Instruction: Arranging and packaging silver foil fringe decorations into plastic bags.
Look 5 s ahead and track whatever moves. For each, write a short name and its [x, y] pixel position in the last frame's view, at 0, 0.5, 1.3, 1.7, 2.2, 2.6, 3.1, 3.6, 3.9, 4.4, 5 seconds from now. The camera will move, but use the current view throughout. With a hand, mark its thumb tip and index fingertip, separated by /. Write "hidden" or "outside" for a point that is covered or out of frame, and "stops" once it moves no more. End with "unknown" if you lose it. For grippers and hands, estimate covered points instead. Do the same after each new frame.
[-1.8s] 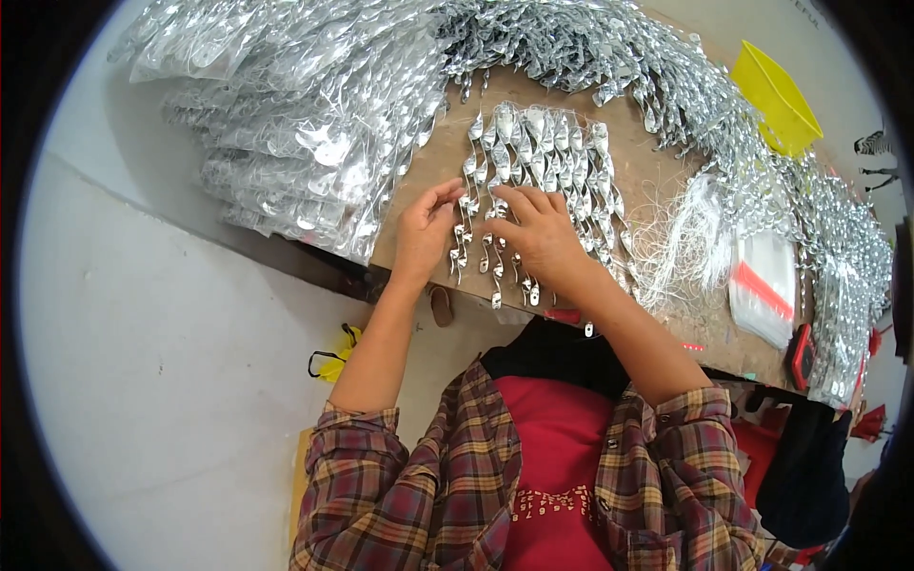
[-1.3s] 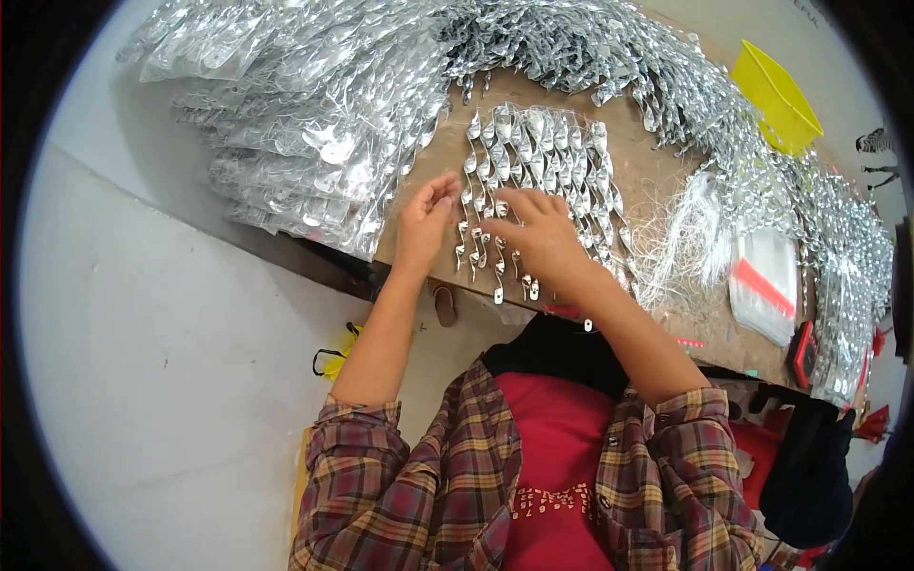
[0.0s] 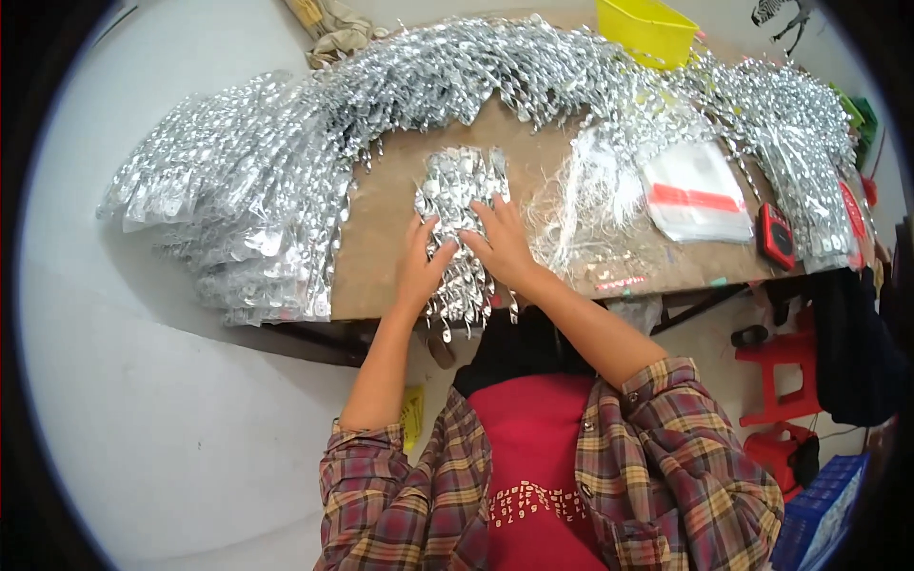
bunch of silver spiral strips: [463, 231] [473, 234] [493, 234] [506, 240] [504, 252] [509, 249] [514, 259] [515, 243] [515, 250] [516, 241] [516, 241]
left hand: [449, 244]/[432, 218] [453, 251]/[438, 225] [471, 214]/[443, 189] [472, 178]/[459, 168] [465, 243]/[446, 222] [481, 250]/[458, 225] [484, 251]/[464, 227] [489, 245]/[473, 221] [498, 246]/[479, 218] [473, 259]/[463, 229] [468, 232]/[460, 207]
right hand: [463, 236]/[474, 202] [575, 208]/[573, 185] [543, 195]/[542, 179] [496, 151]/[496, 153] [461, 162]/[463, 159] [497, 156]/[497, 160] [479, 163]/[476, 159] [559, 252]/[550, 231] [541, 265]/[535, 238] [620, 177]/[619, 165] [689, 132]/[687, 124]

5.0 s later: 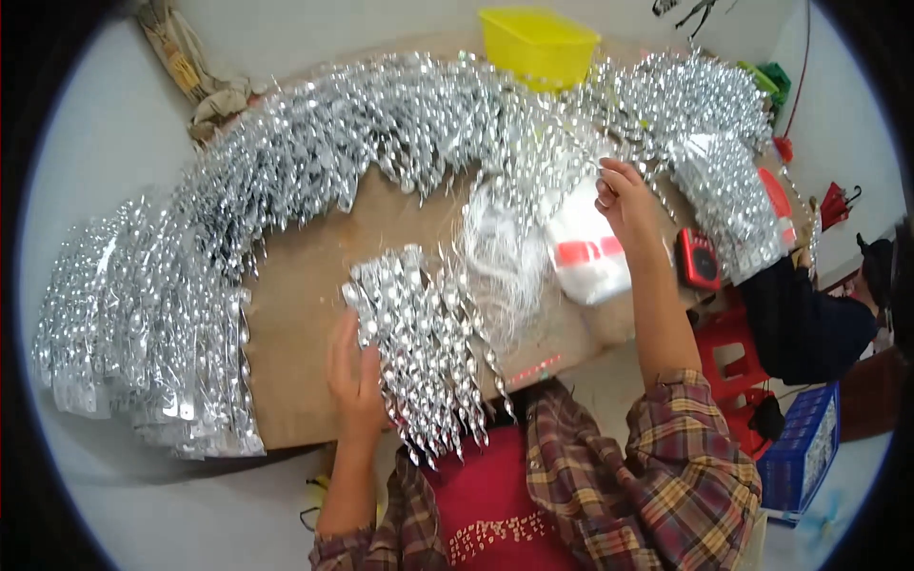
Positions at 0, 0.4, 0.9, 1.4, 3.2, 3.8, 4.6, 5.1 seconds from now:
silver spiral strip: [588, 154] [409, 327] [377, 381] [468, 325] [434, 297] [444, 323] stops
thin white string: hidden hidden [550, 305] [532, 281] [472, 281] [467, 289] [463, 307] [463, 304]
left hand: [372, 350]/[358, 321] [333, 269]/[356, 255] [323, 285]/[342, 276] [504, 272]/[508, 260] [462, 284]/[466, 289] [453, 323]/[461, 304] [450, 333]/[432, 287] [450, 334]/[433, 289]
right hand: [601, 177]/[597, 165] [519, 389]/[508, 373] [561, 310]/[563, 307] [547, 281]/[549, 281] [488, 283]/[486, 277] [486, 301]/[488, 298] [477, 313]/[480, 310] [476, 308]/[479, 305]

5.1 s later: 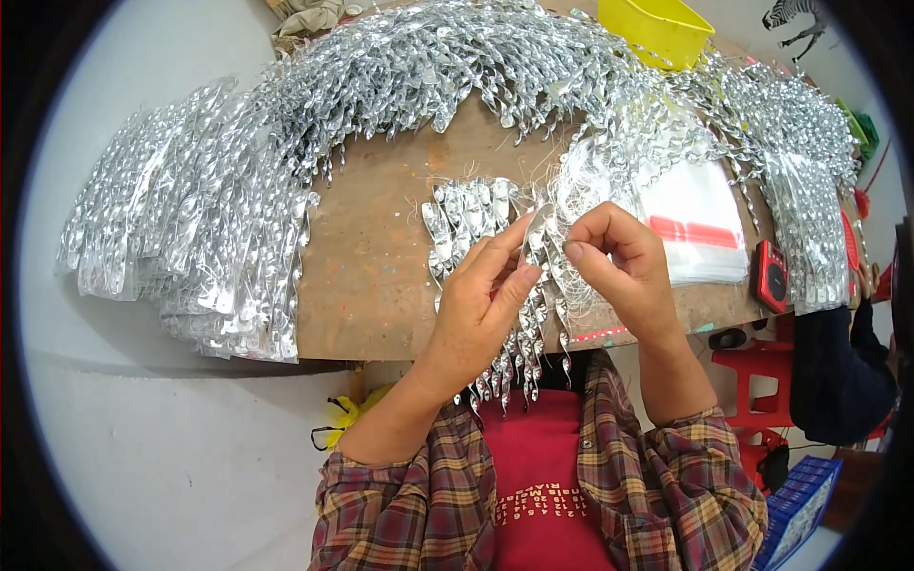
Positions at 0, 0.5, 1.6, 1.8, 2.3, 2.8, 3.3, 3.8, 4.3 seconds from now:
silver spiral strip: [526, 260] [535, 265] [538, 253] [539, 258] [508, 278] [520, 319] stops
thin white string: [558, 244] [559, 232] [554, 220] [561, 219] [567, 223] [532, 278] [522, 293] [531, 287] [517, 291]
left hand: [536, 273]/[527, 223] [543, 285]/[544, 233] [555, 248]/[555, 221] [537, 273]/[540, 225] [489, 308]/[496, 262] [494, 375]/[513, 347] [511, 309]/[517, 308] [510, 308]/[516, 307] [508, 304]/[511, 300]
right hand: [571, 252]/[575, 249] [568, 235]/[565, 228] [567, 209]/[555, 211] [577, 202]/[568, 210] [597, 200]/[587, 205] [548, 252]/[540, 257] [541, 272]/[534, 275] [551, 265]/[539, 257] [537, 292]/[530, 283]

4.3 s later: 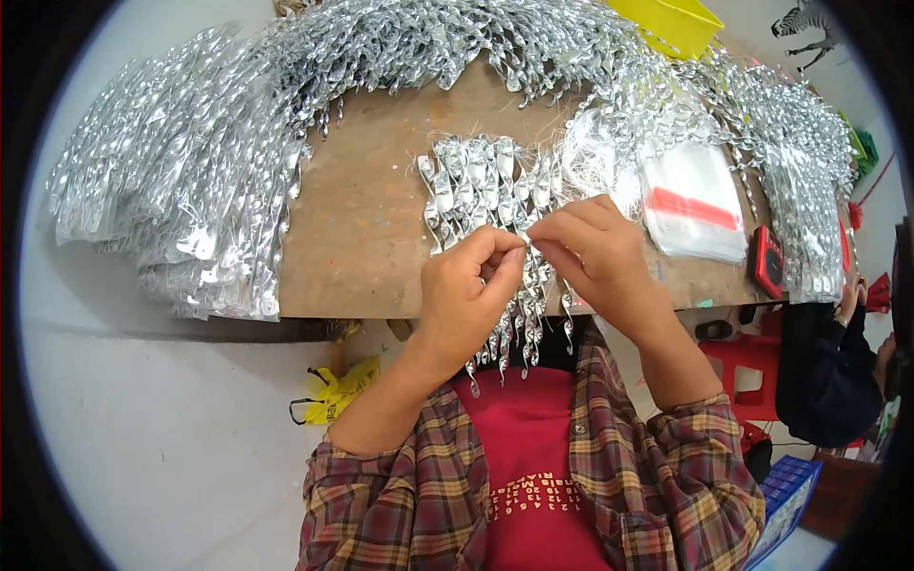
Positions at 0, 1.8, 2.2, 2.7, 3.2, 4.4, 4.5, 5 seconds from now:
silver spiral strip: [526, 278] [520, 289] [518, 295] [518, 290] [520, 295] [525, 295] [522, 295] [510, 293]
thin white string: [526, 240] [516, 247] [516, 249] [518, 253] [517, 251] [526, 258] [520, 256] [506, 249]
left hand: [515, 254]/[517, 251] [514, 257]/[512, 257] [502, 248]/[512, 249] [504, 259]/[508, 254] [504, 253]/[513, 254] [519, 265]/[524, 263] [517, 267]/[521, 264] [495, 247]/[502, 248]
right hand: [546, 242]/[540, 231] [527, 250]/[527, 241] [526, 247]/[526, 242] [533, 252]/[525, 243] [533, 251]/[527, 240] [535, 262]/[532, 247] [530, 261]/[529, 248] [523, 252]/[520, 243]

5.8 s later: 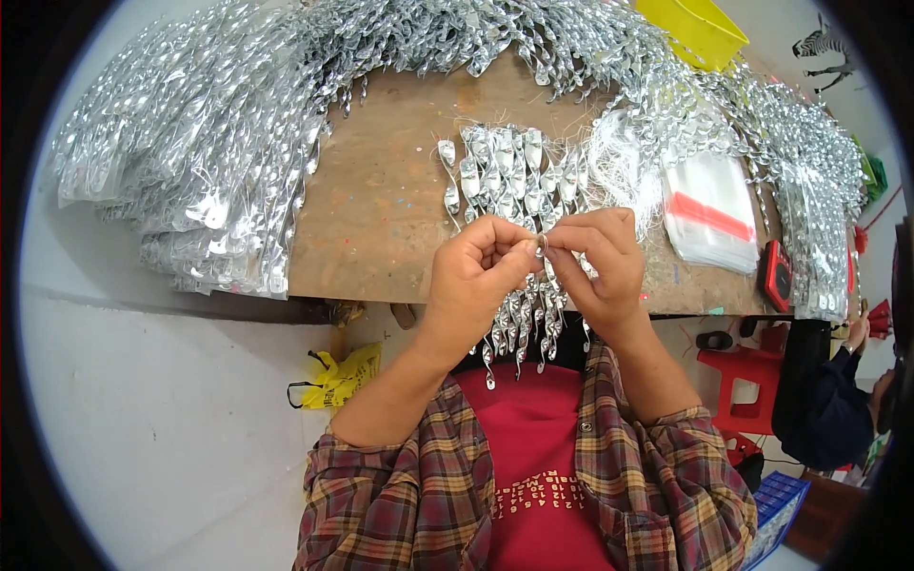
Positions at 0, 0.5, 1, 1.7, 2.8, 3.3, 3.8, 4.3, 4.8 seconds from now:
silver spiral strip: [538, 283] [538, 259] [502, 283] [520, 280] [494, 285] [461, 292] [460, 292] [482, 286] [473, 285]
thin white string: [541, 241] [540, 220] [489, 237] [515, 238] [478, 253] [443, 263] [442, 263] [501, 237] [556, 181]
left hand: [531, 244]/[534, 244] [510, 235]/[516, 228] [484, 245]/[492, 238] [495, 265]/[504, 247] [468, 263]/[474, 252] [432, 279]/[440, 266] [429, 277]/[438, 265] [474, 300]/[483, 273] [465, 306]/[468, 290]
right hand: [552, 248]/[556, 241] [565, 221]/[561, 212] [503, 254]/[493, 232] [526, 227]/[532, 232] [492, 252]/[496, 252] [456, 262]/[460, 259] [453, 261]/[459, 260] [526, 193]/[524, 209] [613, 133]/[597, 132]

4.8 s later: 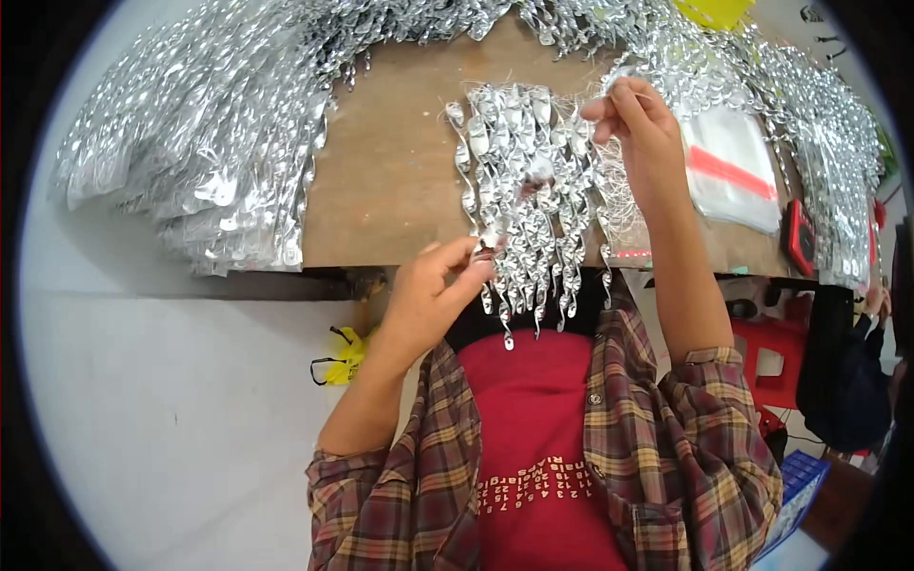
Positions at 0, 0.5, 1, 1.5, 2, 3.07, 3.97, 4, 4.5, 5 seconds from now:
silver spiral strip: [488, 246] [494, 166] [504, 160] hidden hidden hidden hidden hidden hidden hidden
silver spiral strip: hidden hidden [675, 65] [687, 123] [434, 214] [560, 240] [548, 201] [547, 201] [569, 215] [573, 215]
thin white string: hidden hidden hidden hidden hidden [656, 217] [612, 217] [612, 214] [619, 169] [623, 165]
left hand: [481, 266]/[484, 251] [511, 157]/[500, 136] [511, 169]/[488, 135] [518, 149]/[485, 120] [412, 109]/[435, 96] [609, 238]/[609, 230] [607, 212]/[595, 210] [603, 209]/[594, 206] [597, 220]/[594, 182] [601, 225]/[588, 169]
right hand: [622, 85]/[606, 85] [673, 98]/[666, 95] [661, 78]/[653, 68] [680, 115]/[679, 102] [601, 271]/[597, 266] [664, 222]/[661, 221] [631, 217]/[624, 208] [630, 215]/[625, 208] [643, 180]/[639, 174] [645, 176]/[645, 173]

